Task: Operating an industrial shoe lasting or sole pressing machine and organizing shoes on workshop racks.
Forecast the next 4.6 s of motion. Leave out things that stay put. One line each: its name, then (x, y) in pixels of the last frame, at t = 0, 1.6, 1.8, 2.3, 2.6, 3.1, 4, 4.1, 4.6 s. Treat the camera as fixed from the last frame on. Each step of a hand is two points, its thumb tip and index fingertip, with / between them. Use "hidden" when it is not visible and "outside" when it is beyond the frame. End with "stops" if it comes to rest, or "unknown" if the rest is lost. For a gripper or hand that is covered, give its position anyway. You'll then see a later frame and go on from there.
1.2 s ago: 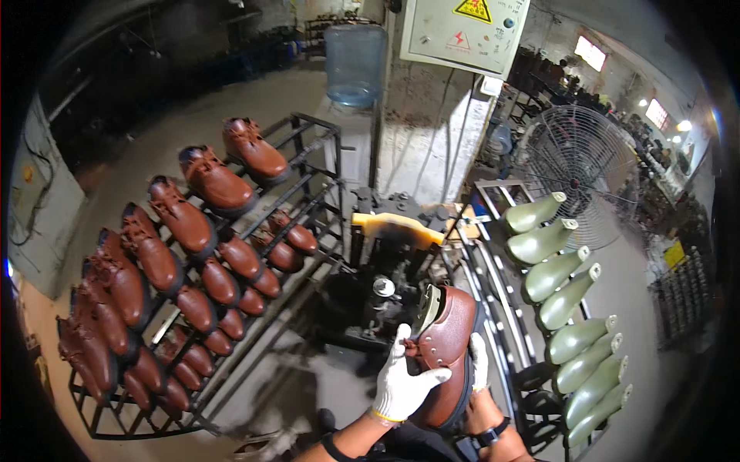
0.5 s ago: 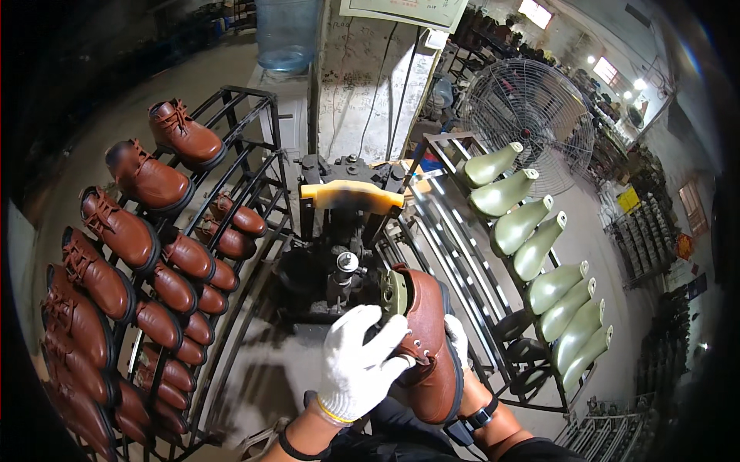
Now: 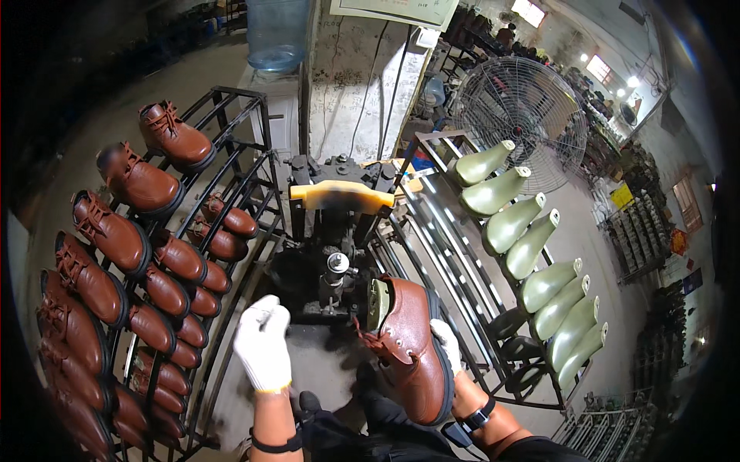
brown leather shoe: (409, 346) (357, 287) (359, 268) (374, 304) (375, 303) (368, 311) (350, 417) (347, 410) (177, 425)
green plastic shoe last: (378, 305) hidden hidden hidden hidden hidden (333, 316) (333, 316) (376, 279)
left hand: (287, 318)/(270, 299) (401, 342)/(341, 297) (407, 330)/(339, 290) (400, 337)/(342, 298) (390, 333)/(342, 295) (394, 353)/(348, 314) (328, 408)/(347, 397) (296, 407)/(311, 398) (169, 419)/(156, 417)
right hand: (430, 324)/(411, 322) (347, 289)/(388, 222) (345, 273)/(392, 209) (327, 261)/(350, 231) (333, 244)/(354, 230) (347, 284)/(366, 251) (349, 433)/(353, 385) (356, 380)/(385, 318) (362, 262)/(366, 214)

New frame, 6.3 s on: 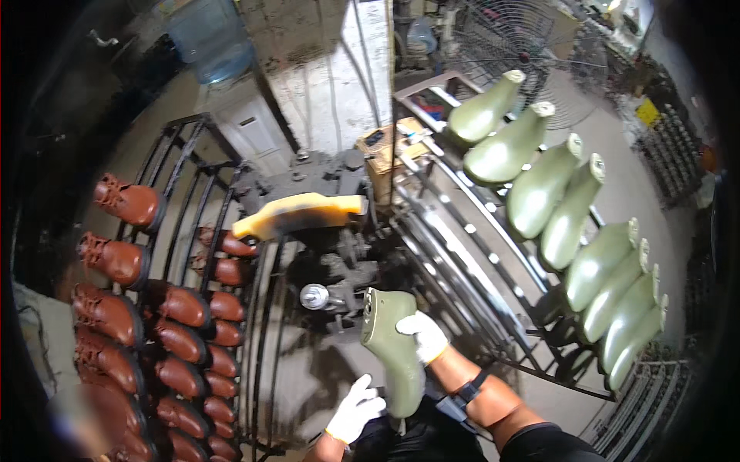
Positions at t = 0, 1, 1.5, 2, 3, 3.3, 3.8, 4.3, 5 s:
green plastic shoe last: (393, 346) (428, 363) (424, 370) (423, 369) (416, 401) (414, 391) (394, 361) (402, 368) (356, 347)
left hand: (380, 403)/(381, 386) (400, 386)/(382, 353) (417, 389)/(406, 363) (403, 379)/(396, 357) (390, 378)/(394, 353) (387, 366)/(383, 345) (419, 395)/(392, 353) (407, 380)/(399, 360) (371, 359)/(370, 338)
right hand: (403, 327)/(387, 308) (418, 391)/(445, 337) (416, 390)/(437, 354) (418, 390)/(438, 352) (433, 422)/(405, 378) (414, 414)/(404, 363) (384, 397)/(415, 335) (403, 368)/(410, 330) (358, 349)/(364, 308)

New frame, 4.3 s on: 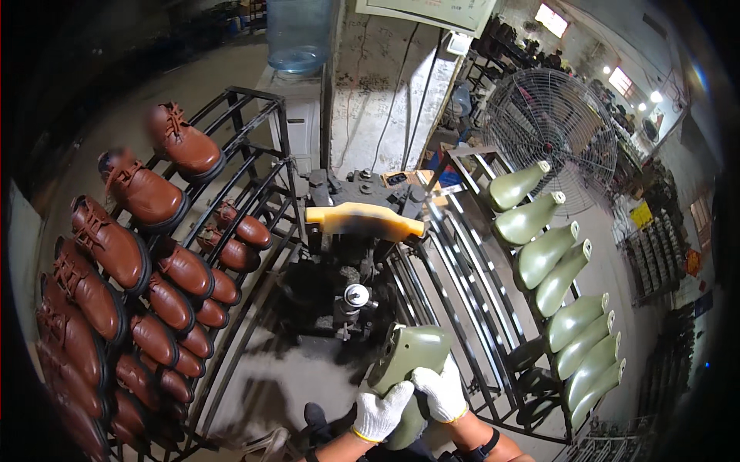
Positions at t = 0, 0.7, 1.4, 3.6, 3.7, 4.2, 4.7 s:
green plastic shoe last: (410, 372) (397, 340) (414, 382) hidden hidden hidden hidden
brown leather shoe: hidden hidden hidden (313, 386) (377, 374) (374, 299) (378, 337)
left hand: (409, 385)/(403, 368) (398, 355)/(393, 340) (415, 417)/(409, 384) (314, 417)/(310, 407) (338, 415)/(332, 392) (326, 372)/(323, 359) (352, 341)/(354, 335)
right hand: (412, 371)/(420, 342) (401, 340)/(405, 309) (442, 349)/(403, 337) (296, 390)/(329, 342) (383, 353)/(423, 309) (367, 302)/(398, 248) (370, 343)/(372, 323)

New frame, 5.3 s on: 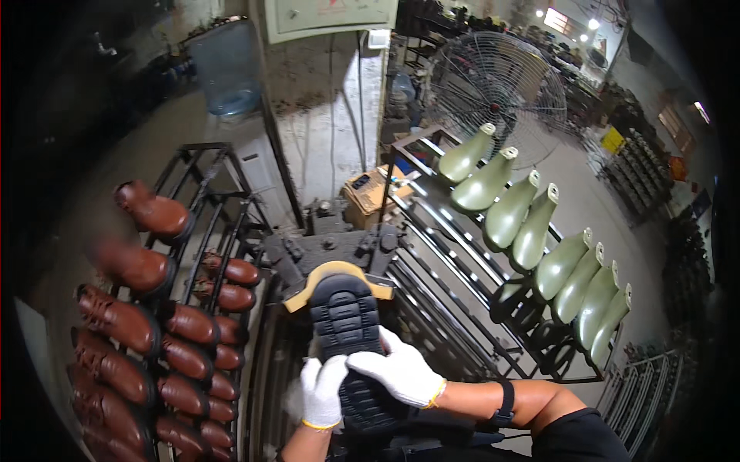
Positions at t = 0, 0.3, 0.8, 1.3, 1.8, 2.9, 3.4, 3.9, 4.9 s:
brown leather shoe: (350, 344) (356, 337) (377, 438) outside hidden hidden hidden hidden hidden
green plastic shoe last: hidden hidden (398, 305) (398, 305) (370, 317) (479, 285) (489, 276) stops
brown leather shoe: hidden hidden hidden hidden hidden (336, 401) (401, 358) (381, 320) (352, 337)
left hand: (335, 363)/(342, 357) (312, 360)/(346, 344) outside/(356, 429) outside (202, 439)/(193, 437) (367, 382)/(358, 362) (397, 386)/(399, 375) (335, 396)/(337, 392) (335, 347)/(324, 319)
right hand: (352, 358)/(356, 337) (363, 365)/(363, 335) outside/(376, 448) (337, 460)/(343, 448) (386, 302)/(387, 280) (483, 290)/(477, 286) (414, 351)/(445, 311) (370, 318)/(399, 235) (351, 354)/(354, 319)

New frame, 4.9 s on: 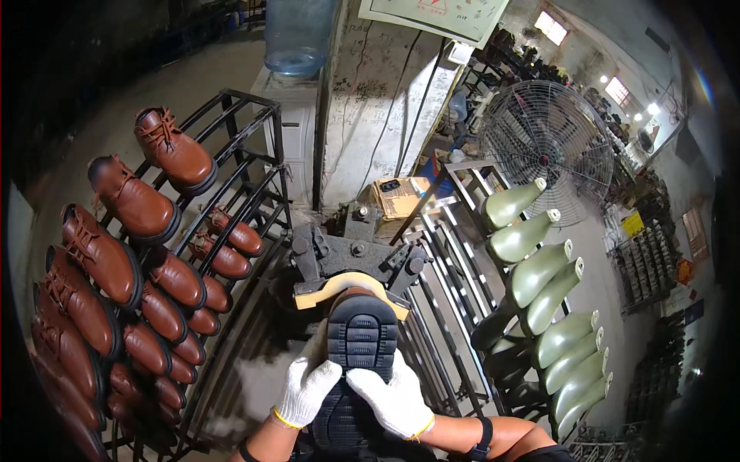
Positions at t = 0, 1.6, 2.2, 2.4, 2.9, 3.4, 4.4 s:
brown leather shoe: (356, 358) (367, 360) (367, 366) (371, 401) (383, 418) (329, 453) outside
left hand: (336, 364)/(330, 328) (387, 383)/(344, 338) (396, 385)/(380, 368) (369, 391)/(326, 354) (393, 362)/(393, 334) outside outside
right hand: (352, 376)/(364, 340) (362, 340)/(378, 313) (358, 356)/(374, 330) (356, 383)/(400, 324) (362, 341)/(338, 322) (386, 451)/(376, 430) outside/(261, 459)

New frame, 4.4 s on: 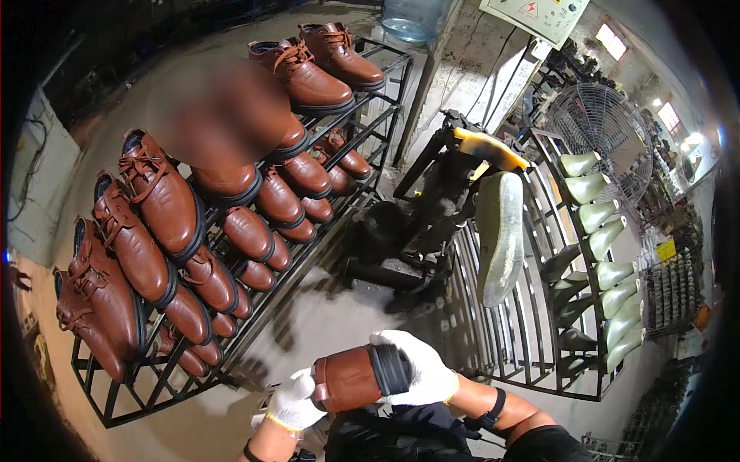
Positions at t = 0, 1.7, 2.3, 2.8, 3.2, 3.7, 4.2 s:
green plastic shoe last: (499, 234) (504, 223) (507, 263) (565, 264) hidden hidden hidden
left hand: (326, 380)/(349, 361) (301, 347)/(287, 329) (486, 312)/(472, 290) (399, 307)/(390, 297) (341, 236)/(330, 231) (321, 378)/(313, 377) (330, 432)/(327, 433)
right hand: (380, 395)/(381, 336) (491, 219)/(503, 194) (505, 259)/(515, 247) (553, 249)/(551, 253) (511, 280)/(518, 266) (364, 209)/(365, 213) (366, 193)/(361, 196)

